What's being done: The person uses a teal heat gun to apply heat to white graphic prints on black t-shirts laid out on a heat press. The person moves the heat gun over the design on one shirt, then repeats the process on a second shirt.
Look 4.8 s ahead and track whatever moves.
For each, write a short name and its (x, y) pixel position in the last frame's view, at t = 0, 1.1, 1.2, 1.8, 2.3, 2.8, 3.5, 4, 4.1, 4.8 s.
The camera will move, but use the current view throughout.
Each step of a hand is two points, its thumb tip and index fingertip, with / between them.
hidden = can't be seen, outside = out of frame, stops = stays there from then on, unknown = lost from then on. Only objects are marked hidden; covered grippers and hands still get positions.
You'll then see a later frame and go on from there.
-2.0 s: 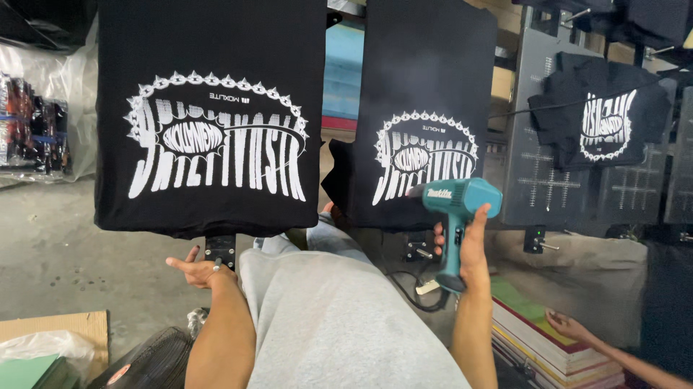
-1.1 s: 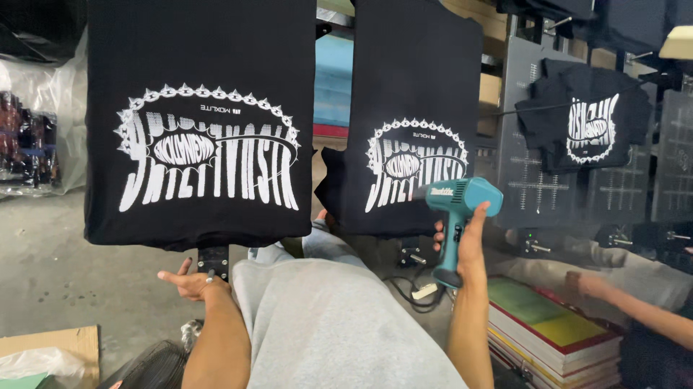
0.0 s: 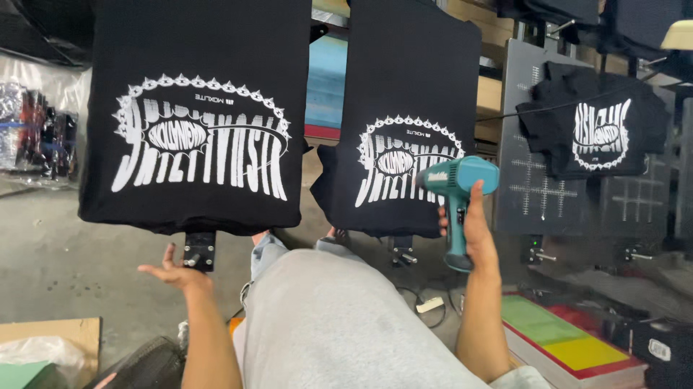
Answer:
teal Makita heat gun: (458, 192) (453, 161) (456, 160) (450, 175) (456, 195) (466, 212) (480, 159) (477, 174) (473, 180) (472, 208)
left hand: (140, 274)/(172, 247) (171, 297)/(203, 283) (179, 305)/(211, 295) (184, 317)/(215, 312) (169, 297)/(202, 295) (181, 300)/(213, 298) (196, 320)/(226, 315) (199, 314)/(228, 310) stops
right hand: (485, 187)/(442, 210) (489, 156)/(436, 167) (490, 156)/(441, 161) (480, 166)/(440, 186) (492, 191)/(443, 206) (500, 210)/(448, 224) (502, 155)/(457, 166) (501, 170)/(456, 185) (502, 176)/(455, 193) (498, 207)/(454, 216)

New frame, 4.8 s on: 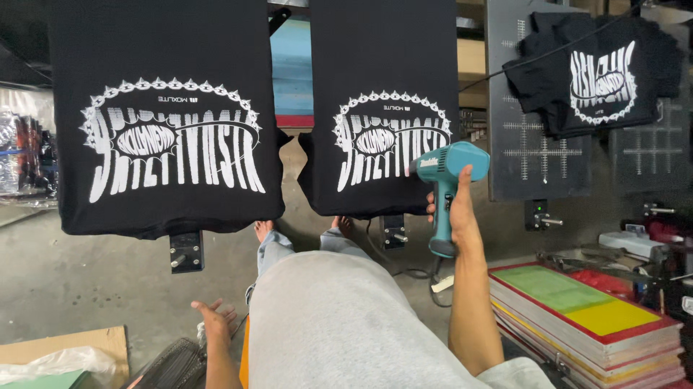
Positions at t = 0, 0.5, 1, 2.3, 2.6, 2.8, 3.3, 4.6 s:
teal Makita heat gun: (447, 177) (450, 178) (445, 159) (436, 130) (417, 144) (429, 159) (439, 191) (387, 226)
left hand: (193, 310)/(224, 305) (191, 304)/(224, 299) (196, 310)/(229, 305) (185, 308)/(214, 304) (154, 251)/(182, 236) (74, 359)/(247, 303) outside (409, 236)/(413, 250)
right hand: (471, 173)/(432, 188) (475, 171)/(435, 199) (469, 150)/(433, 181) (471, 125)/(424, 139) (453, 135)/(405, 161) (453, 151)/(416, 174) (456, 192)/(421, 203) (573, 254)/(544, 238)

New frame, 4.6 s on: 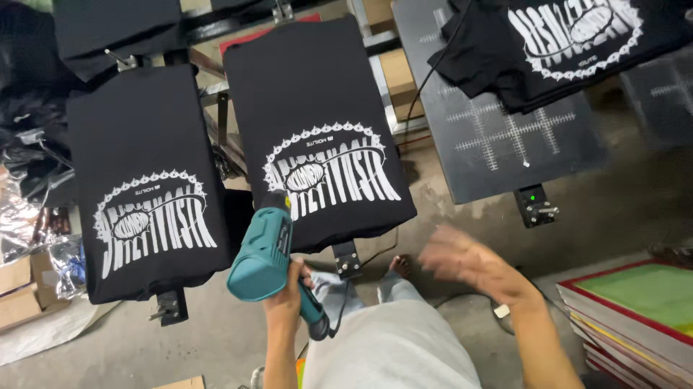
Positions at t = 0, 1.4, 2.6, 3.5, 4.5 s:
teal Makita heat gun: (271, 263) (365, 200) (405, 194) (390, 162) (370, 130)
left hand: (302, 267)/(307, 281) (344, 246)/(338, 192) (286, 258)/(294, 265) (287, 255)/(288, 261) (287, 255)/(287, 258)
right hand: (467, 254)/(448, 240) (339, 232)/(337, 213) (419, 175)/(399, 213) (402, 142)/(383, 172) (384, 107)/(369, 145)

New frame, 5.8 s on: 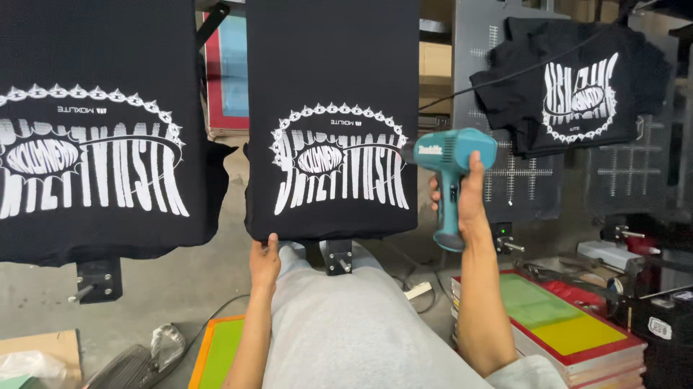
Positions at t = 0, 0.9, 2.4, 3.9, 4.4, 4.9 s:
teal Makita heat gun: (452, 168) (450, 173) (444, 184) (444, 216) (442, 213) (444, 227)
left hand: (274, 234)/(263, 235) (274, 234)/(266, 240) (273, 233)/(267, 239) outside unknown
right hand: (482, 157)/(435, 178) (476, 165)/(432, 185) (472, 179)/(424, 190) (472, 211)/(428, 224) (470, 208)/(425, 222) (481, 225)/(428, 236)

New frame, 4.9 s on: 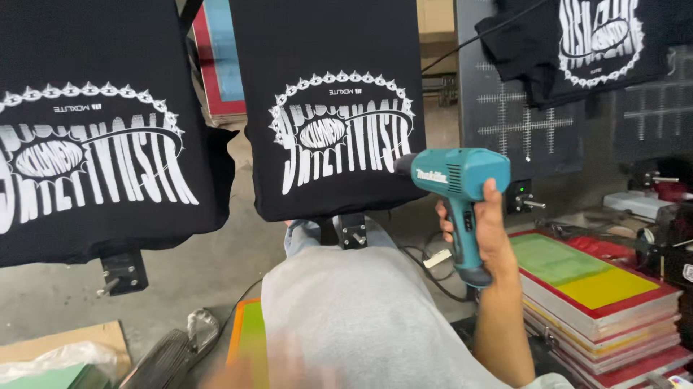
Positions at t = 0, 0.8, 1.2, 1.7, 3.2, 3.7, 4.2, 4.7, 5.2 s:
teal Makita heat gun: (458, 191) (460, 191) (454, 160) (454, 122) (460, 185) (455, 183) (450, 150) (446, 115) (437, 116)
right hand: (498, 185)/(442, 201) (492, 183)/(441, 195) (489, 152)/(438, 168) (486, 114)/(434, 129) (486, 173)/(441, 197) (484, 173)/(438, 195) (483, 136)/(433, 158) (475, 104)/(427, 129) (463, 103)/(418, 133)

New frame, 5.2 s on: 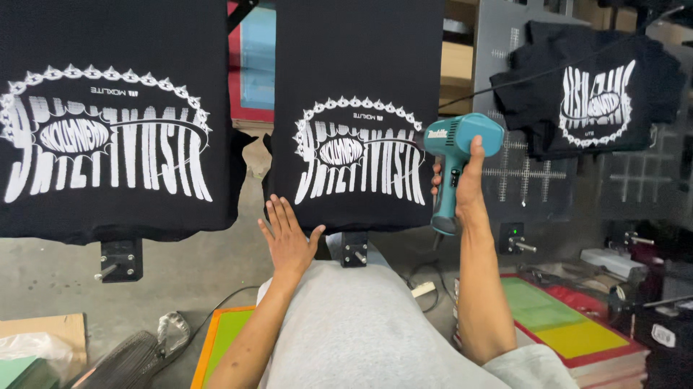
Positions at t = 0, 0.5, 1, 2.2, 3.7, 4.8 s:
teal Makita heat gun: (458, 152) (454, 188) (456, 209) (454, 155) (440, 161) (440, 195)
right hand: (484, 144)/(437, 165) (482, 180)/(435, 199) (479, 206)/(438, 226) (483, 148)/(435, 166) (475, 151)/(427, 166) (473, 186)/(425, 200)

